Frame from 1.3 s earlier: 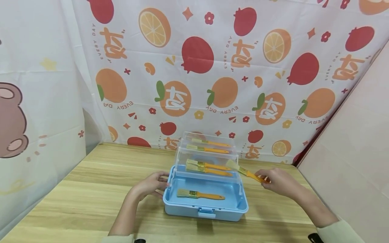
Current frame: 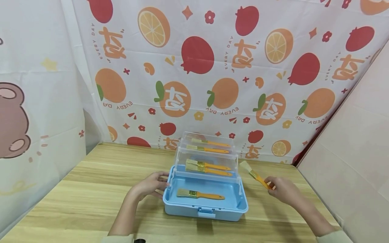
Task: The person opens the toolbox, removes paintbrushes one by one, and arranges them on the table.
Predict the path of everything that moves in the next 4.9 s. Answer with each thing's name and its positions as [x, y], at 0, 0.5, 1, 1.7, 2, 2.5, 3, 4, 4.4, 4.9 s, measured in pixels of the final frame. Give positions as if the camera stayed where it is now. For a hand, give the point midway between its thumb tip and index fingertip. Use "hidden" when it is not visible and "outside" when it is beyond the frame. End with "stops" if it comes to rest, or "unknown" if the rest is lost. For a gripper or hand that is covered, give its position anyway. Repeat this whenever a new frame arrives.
orange-handled paintbrush: [258, 178] [258, 183] [254, 186] [250, 187] [250, 188] [248, 186] [247, 187] stops
right hand: [257, 189] [252, 193] [249, 195] [243, 195] [241, 194] [239, 193] [238, 194] stops

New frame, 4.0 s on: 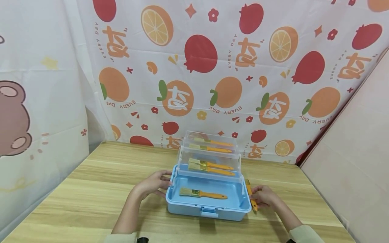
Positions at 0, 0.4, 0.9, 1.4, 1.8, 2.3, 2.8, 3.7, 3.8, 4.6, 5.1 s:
orange-handled paintbrush: [250, 192] [250, 193] [249, 192] [251, 179] [274, 197] stops
right hand: [241, 197] [241, 197] [240, 197] [242, 195] [248, 192] [248, 178] [238, 173] [207, 193] [206, 197] [204, 201] [204, 200]

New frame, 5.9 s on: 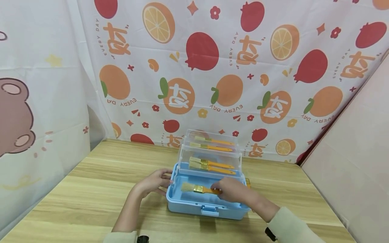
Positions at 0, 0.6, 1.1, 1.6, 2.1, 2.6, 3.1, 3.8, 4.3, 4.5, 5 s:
orange-handled paintbrush: [206, 190] [212, 184] [224, 180] [237, 176] [248, 173] [256, 173] [262, 174] [264, 179] [263, 181] [264, 183] [263, 187]
right hand: [204, 195] [212, 192] [225, 187] [238, 185] [249, 183] [255, 183] [259, 184] [259, 189] [257, 190] [257, 190] [254, 193]

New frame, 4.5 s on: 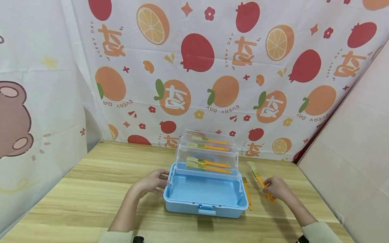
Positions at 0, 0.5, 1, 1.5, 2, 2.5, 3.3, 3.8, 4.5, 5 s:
orange-handled paintbrush: [261, 182] [261, 186] [256, 188] [251, 186] [250, 189] [249, 187] [248, 188] [249, 192] stops
right hand: [254, 189] [252, 192] [247, 192] [244, 192] [242, 193] [242, 193] [242, 194] [244, 193] [243, 168] [224, 162]

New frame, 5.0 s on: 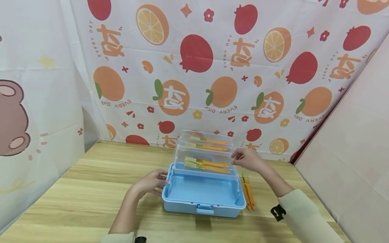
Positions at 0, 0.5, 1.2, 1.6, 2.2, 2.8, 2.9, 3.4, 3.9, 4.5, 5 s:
orange-handled paintbrush: [207, 167] [207, 167] [207, 168] [208, 166] [209, 163] [213, 161] [215, 162] [224, 161] [231, 161] [244, 165] [253, 169]
right hand: [223, 162] [207, 166] [202, 171] [203, 170] [205, 168] [208, 166] [210, 167] [220, 168] [227, 167] [242, 172] [250, 176]

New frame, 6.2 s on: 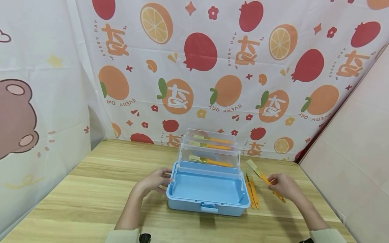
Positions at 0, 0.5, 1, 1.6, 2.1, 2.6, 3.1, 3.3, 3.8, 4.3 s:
orange-handled paintbrush: [265, 179] [264, 181] [264, 184] [262, 186] [261, 187] [260, 188] stops
right hand: [259, 187] [258, 189] [256, 191] [254, 191] [253, 193] [250, 192] [250, 193] [250, 193] [250, 193] [252, 182]

